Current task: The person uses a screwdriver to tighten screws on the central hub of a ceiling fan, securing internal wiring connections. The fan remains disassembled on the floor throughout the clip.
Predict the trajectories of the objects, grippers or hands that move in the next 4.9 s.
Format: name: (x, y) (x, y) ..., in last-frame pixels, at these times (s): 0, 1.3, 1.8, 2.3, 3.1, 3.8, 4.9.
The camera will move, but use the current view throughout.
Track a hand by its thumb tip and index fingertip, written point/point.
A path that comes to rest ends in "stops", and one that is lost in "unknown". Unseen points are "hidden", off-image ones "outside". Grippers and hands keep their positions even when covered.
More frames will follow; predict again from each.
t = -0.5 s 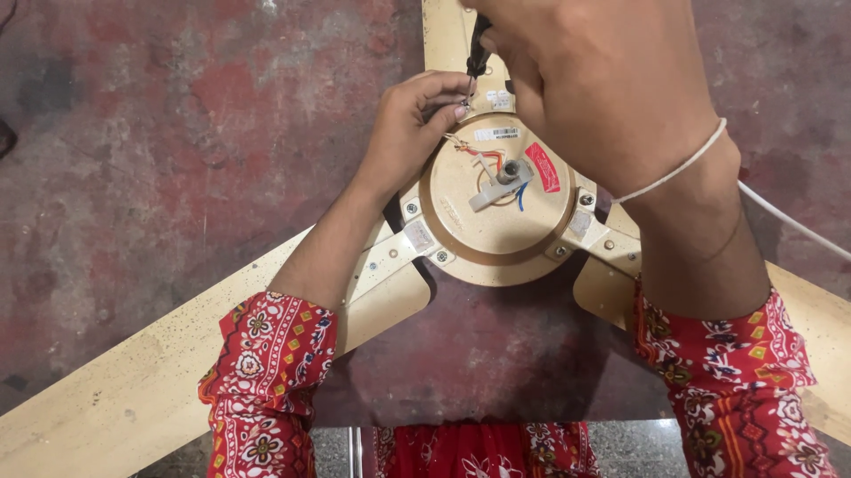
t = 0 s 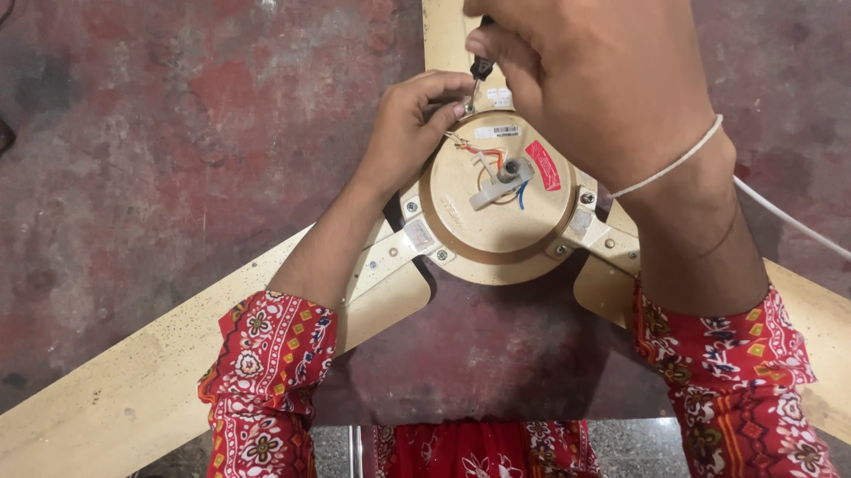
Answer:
black-handled screwdriver: (483, 61) (491, 44) (486, 54) stops
left hand: (463, 108)/(474, 84) (459, 106)/(472, 74) (465, 113)/(471, 70) (464, 114)/(472, 71) (463, 108)/(471, 66) (462, 108)/(470, 71) (461, 106)/(474, 78)
right hand: (504, 50)/(505, 33) (546, 32)/(526, 22) (545, 47)/(517, 34) (554, 39)/(525, 23) (533, 45)/(514, 29) (554, 49)/(491, 19) (536, 35)/(511, 18)

